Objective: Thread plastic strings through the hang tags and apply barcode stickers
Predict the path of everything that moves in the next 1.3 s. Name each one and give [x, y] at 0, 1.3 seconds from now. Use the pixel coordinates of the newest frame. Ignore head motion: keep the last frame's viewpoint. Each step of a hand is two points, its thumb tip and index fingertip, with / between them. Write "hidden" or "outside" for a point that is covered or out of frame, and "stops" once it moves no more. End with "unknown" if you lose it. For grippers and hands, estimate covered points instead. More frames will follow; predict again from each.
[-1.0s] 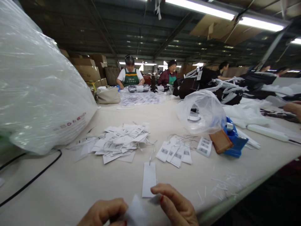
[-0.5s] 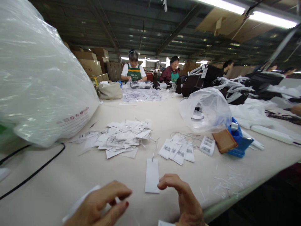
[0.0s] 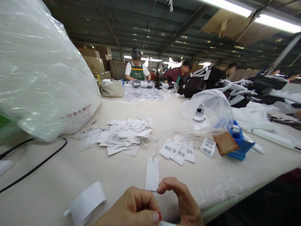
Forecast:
barcode sticker: [166, 224] [167, 174]
left hand: [158, 221]/[156, 225] [138, 194]/[147, 186]
right hand: [162, 225]/[168, 186] [170, 173]/[172, 181]

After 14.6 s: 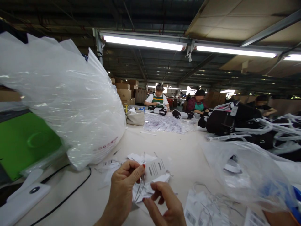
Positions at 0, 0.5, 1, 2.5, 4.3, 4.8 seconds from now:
white hang tag with string: [156, 169] [167, 185] [179, 190] [202, 221] outside outside
left hand: [144, 167]/[140, 175] [157, 179]/[152, 190] [169, 190]/[163, 200] [177, 187]/[175, 196] [160, 175]/[161, 180] [159, 172]/[160, 174]
right hand: [147, 197]/[150, 189] [168, 202]/[166, 213] [186, 208]/[185, 202] [199, 224]/[190, 220] unknown

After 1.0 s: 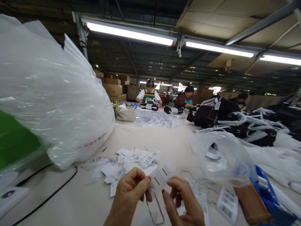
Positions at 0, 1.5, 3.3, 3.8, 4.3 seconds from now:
white hang tag with string: [161, 176] [179, 199] outside [156, 220] [157, 224]
left hand: [152, 177]/[147, 187] [158, 172]/[156, 181] [148, 167]/[148, 171] [147, 164]/[148, 166] [146, 162]/[147, 166]
right hand: [166, 191]/[166, 186] [177, 203]/[170, 200] unknown

